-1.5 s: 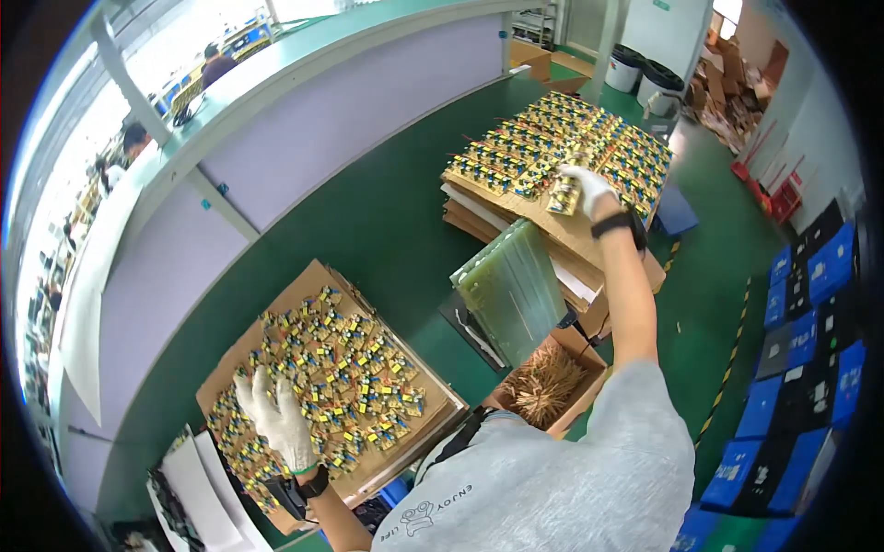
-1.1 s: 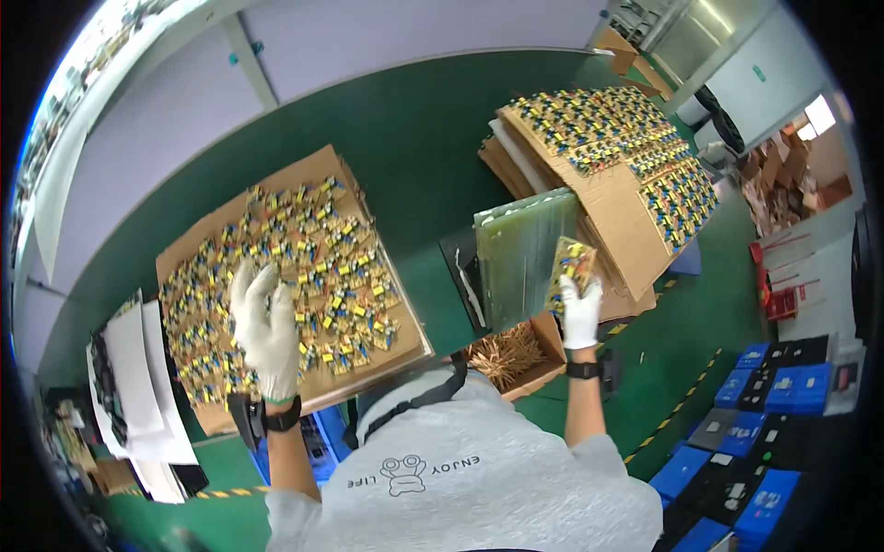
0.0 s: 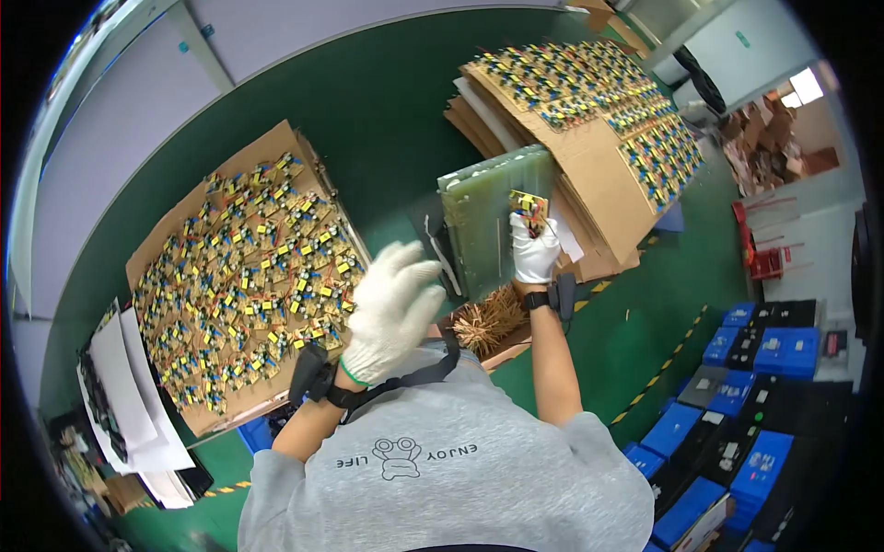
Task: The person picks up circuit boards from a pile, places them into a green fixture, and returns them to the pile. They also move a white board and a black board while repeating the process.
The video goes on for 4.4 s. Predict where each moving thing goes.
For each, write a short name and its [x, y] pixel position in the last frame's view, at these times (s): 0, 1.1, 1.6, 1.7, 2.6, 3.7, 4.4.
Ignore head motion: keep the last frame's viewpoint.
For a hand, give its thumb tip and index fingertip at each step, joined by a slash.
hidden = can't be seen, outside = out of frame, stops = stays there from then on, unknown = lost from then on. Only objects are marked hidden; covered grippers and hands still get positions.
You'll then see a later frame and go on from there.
circuit board strip with yellow transformers: [529, 213] [515, 212] [503, 279] [490, 302] [530, 224] [372, 286] [199, 324]
left hand: [433, 294]/[430, 270] [497, 313]/[483, 269] [475, 307]/[472, 284] [477, 312]/[480, 287] [447, 270]/[405, 219] [365, 321]/[360, 292] [203, 352]/[204, 327]
right hand: [513, 215]/[527, 217] [514, 204]/[521, 221] [522, 282]/[555, 262] [495, 307]/[511, 279] [539, 219]/[537, 221] [397, 221]/[398, 248] [232, 186]/[247, 203]

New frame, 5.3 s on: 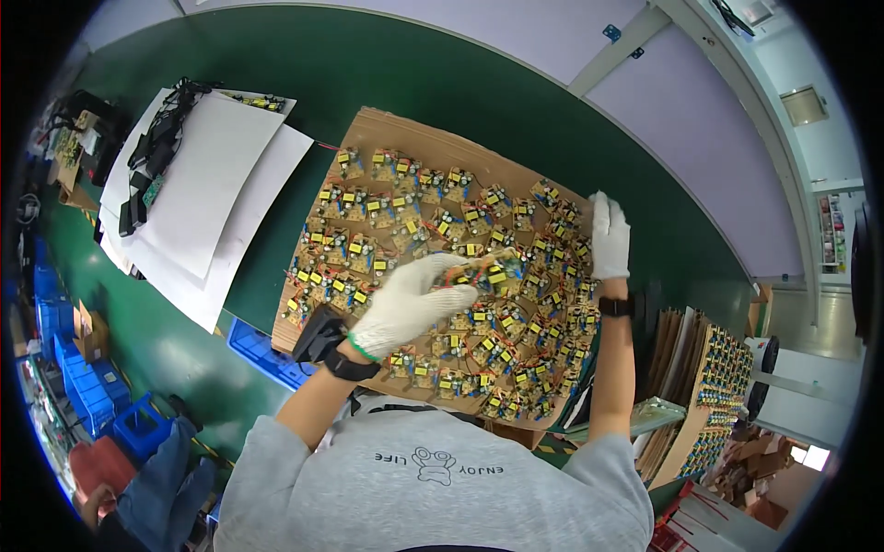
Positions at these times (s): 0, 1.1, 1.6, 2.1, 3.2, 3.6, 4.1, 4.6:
circuit board strip with yellow transformers: [485, 273] [501, 254] [534, 252] [508, 151] [502, 169] hidden hidden hidden
left hand: [476, 295]/[471, 268] [487, 235]/[495, 236] [528, 226]/[537, 252] [529, 155]/[499, 146] [507, 161]/[495, 144] [524, 173]/[507, 167] [500, 168]/[483, 128] [414, 243]/[389, 206]
right hand: [591, 199]/[586, 200] [600, 214]/[597, 206] [540, 241]/[537, 254] [626, 208]/[631, 218] [615, 314]/[624, 303] [602, 396]/[607, 387] [609, 430]/[615, 427] [702, 441]/[688, 454]

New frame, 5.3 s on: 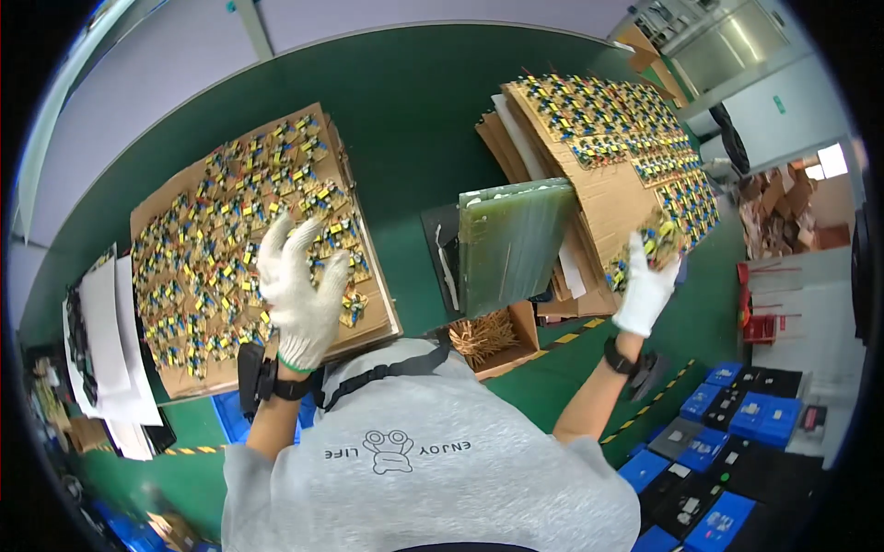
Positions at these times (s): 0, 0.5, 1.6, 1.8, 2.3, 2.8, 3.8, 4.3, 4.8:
circuit board strip with yellow transformers: [646, 248] [539, 242] [456, 271] [434, 262] [440, 259] [489, 287] [480, 304] [531, 272] [536, 236]
left hand: [337, 260]/[313, 226] [370, 273]/[348, 243] [467, 294]/[464, 262] [448, 281]/[446, 269] [411, 269]/[418, 251] [449, 319]/[433, 263] [447, 327]/[452, 296] [438, 329]/[449, 300] [427, 302]/[432, 279]
right hand: [630, 236]/[654, 236] [524, 247]/[536, 242] [489, 273]/[490, 255] [457, 281]/[461, 264] [447, 302]/[445, 290] [519, 284]/[508, 268] [502, 293]/[487, 273] [540, 266]/[546, 263] [538, 238]/[553, 239]

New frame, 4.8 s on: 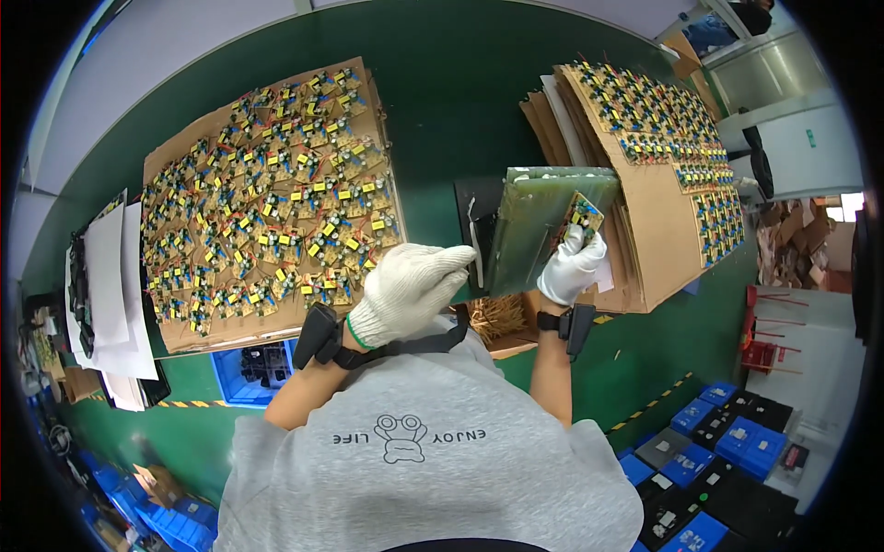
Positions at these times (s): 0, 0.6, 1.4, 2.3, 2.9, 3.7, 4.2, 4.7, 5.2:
circuit board strip with yellow transformers: [579, 224] [579, 227] [403, 235] [185, 279] [156, 243] [149, 224] [157, 231] [159, 234] [156, 219]
left hand: [461, 276]/[469, 253] [463, 256]/[471, 236] [385, 265]/[405, 242] [169, 282]/[184, 260] [144, 254]/[156, 235] [136, 223]/[150, 207] [142, 235]/[159, 219] [144, 237]/[160, 223] [143, 221]/[161, 214]
right hand: [574, 225]/[589, 229] [599, 223]/[591, 215] [517, 204]/[475, 201] [262, 133]/[292, 105] [227, 119]/[235, 112] [195, 112]/[214, 121] [231, 111]/[242, 103] [219, 109]/[241, 98] [143, 201]/[164, 211]

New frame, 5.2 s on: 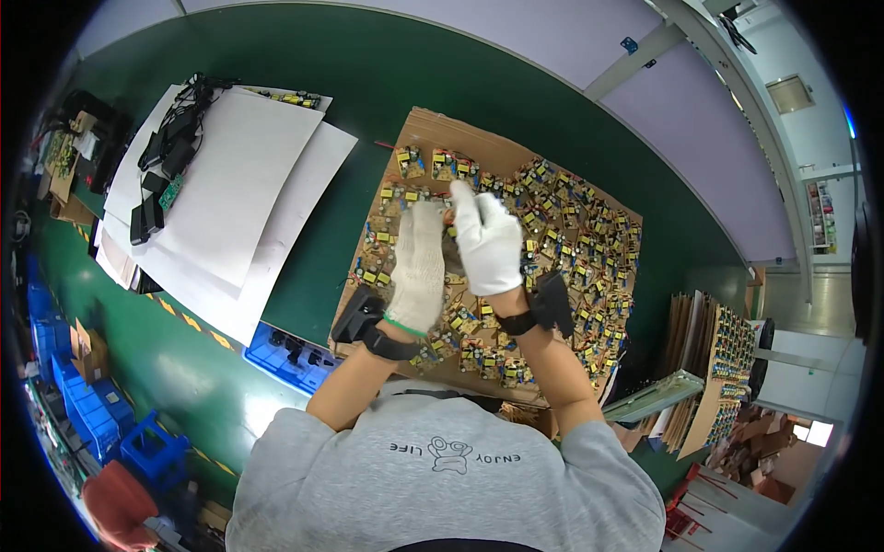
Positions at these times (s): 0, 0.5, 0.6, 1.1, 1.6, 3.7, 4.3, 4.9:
circuit board strip with yellow transformers: [446, 221] [385, 154] [385, 145] [472, 124] hidden hidden hidden hidden
circuit board strip with yellow transformers: [718, 369] [718, 369] [718, 369] [718, 369] [718, 369] [718, 369] [716, 370] [645, 406]
left hand: [432, 210]/[441, 211] [390, 143]/[404, 159] [398, 139]/[396, 142] [482, 131]/[463, 114] [486, 152]/[470, 145] [493, 309]/[466, 279] [552, 359]/[543, 336] [617, 376]/[619, 357]
right hand: [456, 193]/[455, 218] [498, 126]/[504, 140] [490, 132]/[497, 136] [537, 146]/[541, 146] [599, 207]/[608, 209] [725, 392]/[713, 385] [727, 360]/[723, 358] [634, 409]/[642, 408]

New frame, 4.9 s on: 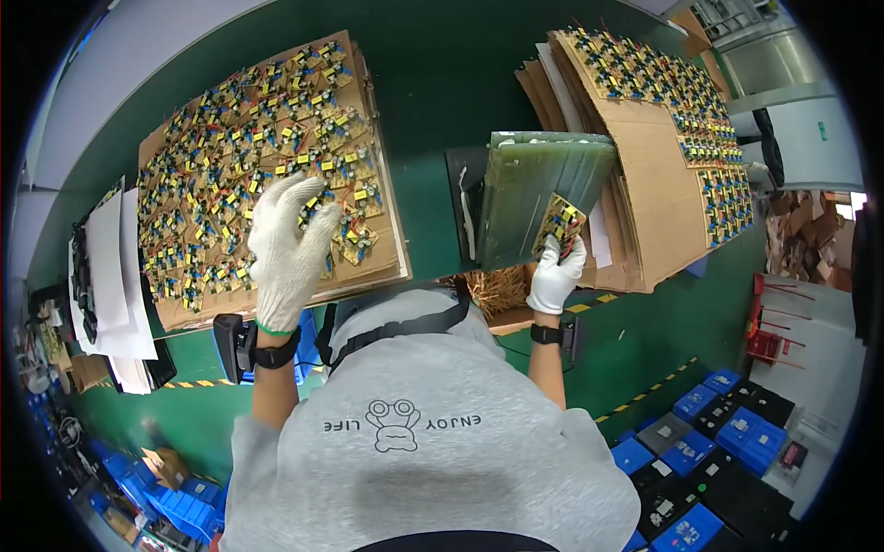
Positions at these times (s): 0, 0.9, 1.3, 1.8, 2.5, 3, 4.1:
circuit board strip with yellow transformers: [558, 226] [575, 200] [574, 208] [422, 250] [332, 253] [176, 299] [120, 214]
left hand: [327, 209]/[311, 185] [355, 205]/[344, 181] [348, 216]/[331, 194] [422, 254]/[426, 238] [289, 278]/[316, 247] [169, 310]/[186, 285] [105, 226]/[120, 211]
right hand: [549, 236]/[565, 230] [575, 193]/[584, 196] [585, 202]/[586, 202] [433, 265]/[438, 231] [387, 177]/[375, 189] [219, 183]/[230, 228] [157, 122]/[165, 111]

